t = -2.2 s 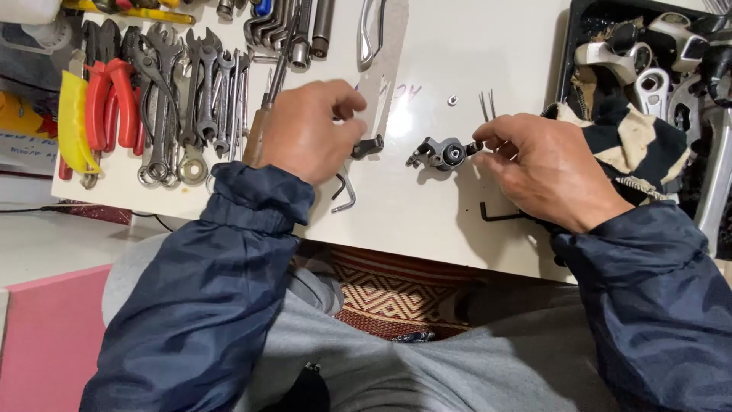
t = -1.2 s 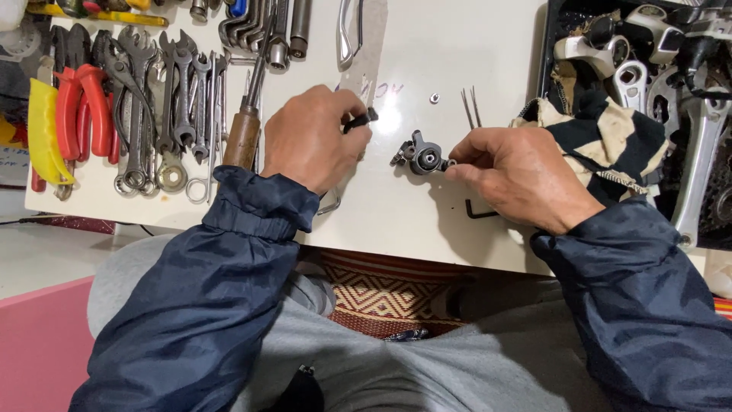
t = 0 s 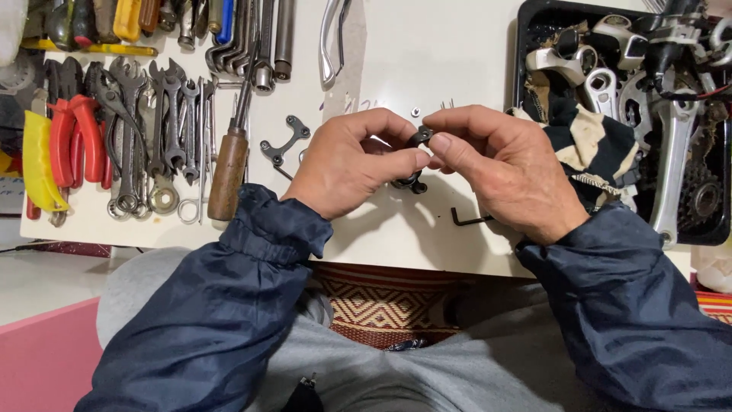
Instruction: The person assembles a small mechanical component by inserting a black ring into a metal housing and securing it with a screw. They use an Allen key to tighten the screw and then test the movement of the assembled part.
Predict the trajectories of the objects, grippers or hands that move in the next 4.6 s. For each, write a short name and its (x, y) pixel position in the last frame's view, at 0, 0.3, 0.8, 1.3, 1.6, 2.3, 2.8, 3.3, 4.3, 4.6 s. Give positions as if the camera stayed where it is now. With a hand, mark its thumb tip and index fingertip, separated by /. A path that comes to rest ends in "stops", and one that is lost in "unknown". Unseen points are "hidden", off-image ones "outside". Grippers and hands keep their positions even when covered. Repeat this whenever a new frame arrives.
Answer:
small black lever arm with ring end: (420, 137) (424, 144) (419, 156) (419, 158) (419, 159) (436, 145) (443, 143) (443, 149) (425, 161) (425, 160)
left hand: (421, 162)/(417, 149) (421, 168)/(424, 145) (408, 145)/(419, 148) (407, 142)/(416, 150) (410, 148)/(415, 150) (390, 186)/(406, 135) (394, 195)/(415, 136) (403, 201)/(409, 138) (404, 155)/(409, 158) (402, 150)/(409, 154)
right hand: (440, 147)/(427, 127) (443, 155)/(434, 136) (447, 143)/(440, 163) (446, 145)/(439, 167) (449, 148)/(447, 156) (467, 153)/(446, 137) (468, 157)/(452, 138) (463, 165)/(453, 140) (454, 165)/(441, 156) (454, 156)/(438, 156)

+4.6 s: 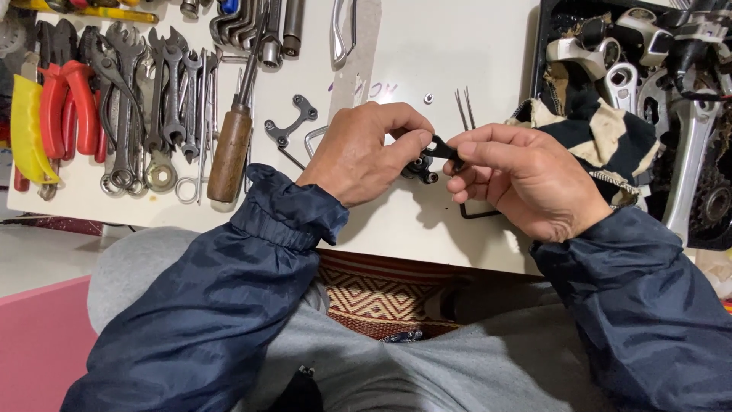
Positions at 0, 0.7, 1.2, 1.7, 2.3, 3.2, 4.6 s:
left hand: (420, 137)/(424, 141) (415, 201)/(404, 123) (417, 187)/(414, 130) (446, 190)/(402, 118) (433, 184)/(407, 119) (419, 174)/(421, 138) (414, 168)/(421, 149)
right hand: (470, 146)/(453, 145) (471, 150)/(461, 145) (473, 151)/(461, 148) (466, 152)/(456, 149) (463, 154)/(453, 149) (450, 166)/(450, 146) (449, 173)/(445, 154)

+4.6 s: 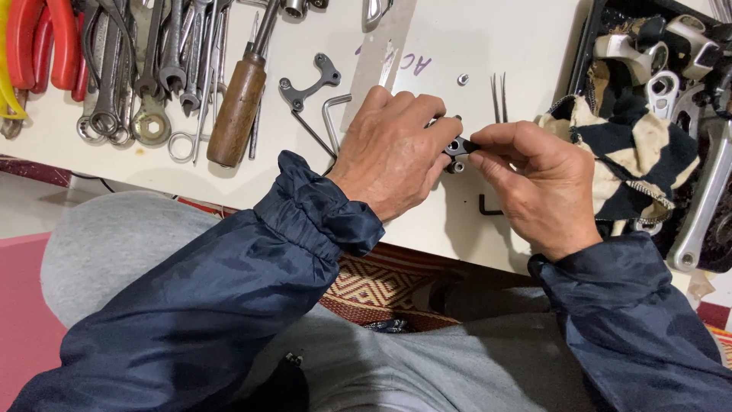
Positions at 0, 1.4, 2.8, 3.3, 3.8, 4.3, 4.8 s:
left hand: (438, 152)/(449, 131) (441, 151)/(447, 134) (444, 131)/(449, 133) (445, 123)/(449, 135) (444, 128)/(455, 130) stops
right hand: (476, 162)/(476, 141) (475, 162)/(473, 140) (494, 145)/(486, 136) (495, 141)/(486, 133) (497, 139)/(488, 136) (495, 142)/(488, 136) (494, 146)/(487, 136)

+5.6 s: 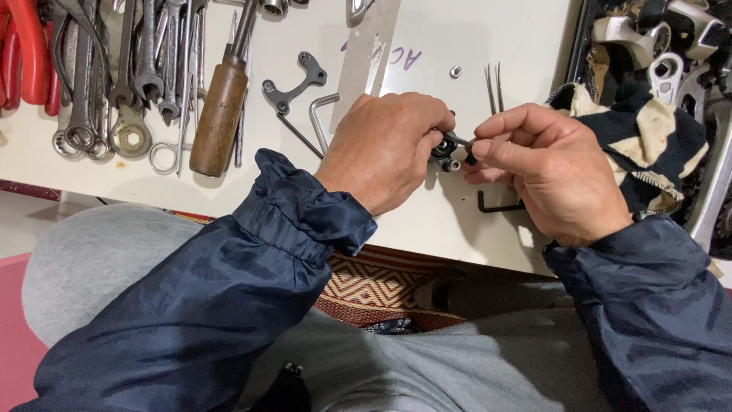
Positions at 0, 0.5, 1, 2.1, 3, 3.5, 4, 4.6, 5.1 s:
left hand: (430, 131)/(448, 130) (426, 137)/(445, 134) (438, 148)/(447, 137) stops
right hand: (485, 149)/(482, 130) (483, 155)/(480, 138) (473, 162)/(471, 142) stops

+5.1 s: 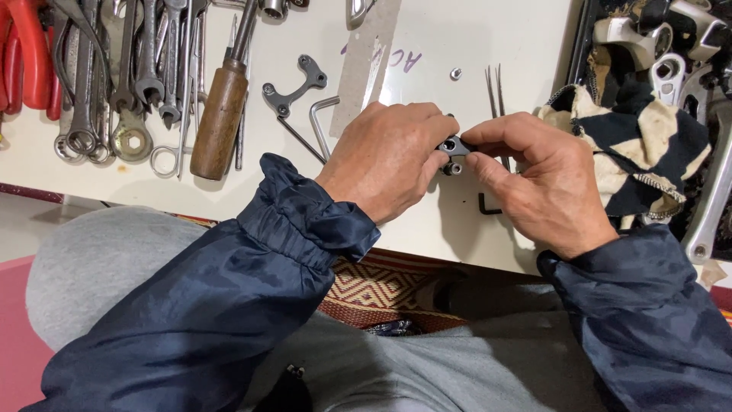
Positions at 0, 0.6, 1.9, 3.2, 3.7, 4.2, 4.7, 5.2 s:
small black lever arm with ring end: (456, 147) (454, 145) (454, 147) (455, 147) (456, 148) (456, 149) (464, 136) (475, 137)
left hand: (437, 153)/(446, 138) (433, 151)/(442, 138) (431, 155)/(443, 141) (447, 180)/(442, 116) (446, 177)/(443, 104) (445, 179)/(444, 106) (445, 178)/(439, 104) (452, 180)/(428, 124)
right hand: (476, 163)/(467, 139) (472, 161)/(465, 140) (472, 162)/(467, 140) (471, 161)/(464, 137) (475, 160)/(467, 139) (477, 162)/(468, 141) (486, 152)/(477, 131) (501, 143)/(487, 134)

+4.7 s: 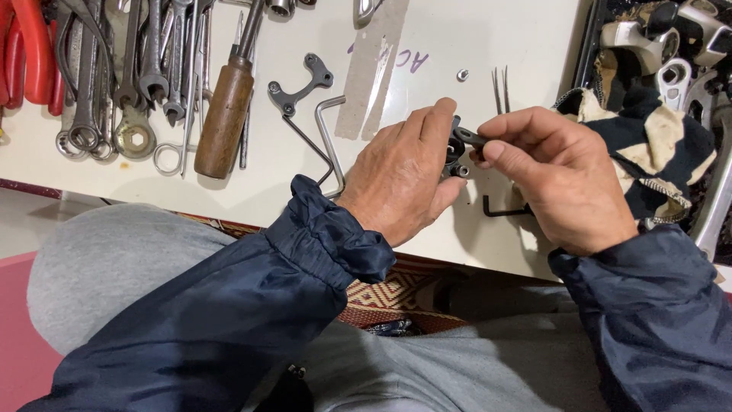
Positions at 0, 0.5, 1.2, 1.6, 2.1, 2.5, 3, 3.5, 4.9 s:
small black lever arm with ring end: (470, 137) (481, 138) (482, 136) (490, 131) (494, 129) (491, 131) (489, 133) stops
left hand: (449, 179)/(446, 104) (457, 180)/(434, 124) (453, 176)/(447, 105) (460, 176)/(453, 100) (465, 173)/(459, 99) (469, 172)/(456, 98) stops
right hand: (492, 154)/(484, 132) (507, 144)/(493, 135) (511, 142)/(494, 134) (519, 137)/(504, 128) (525, 134)/(508, 127) (521, 138)/(507, 128) (519, 139)/(505, 129) (516, 142)/(505, 130) (513, 143)/(505, 130)

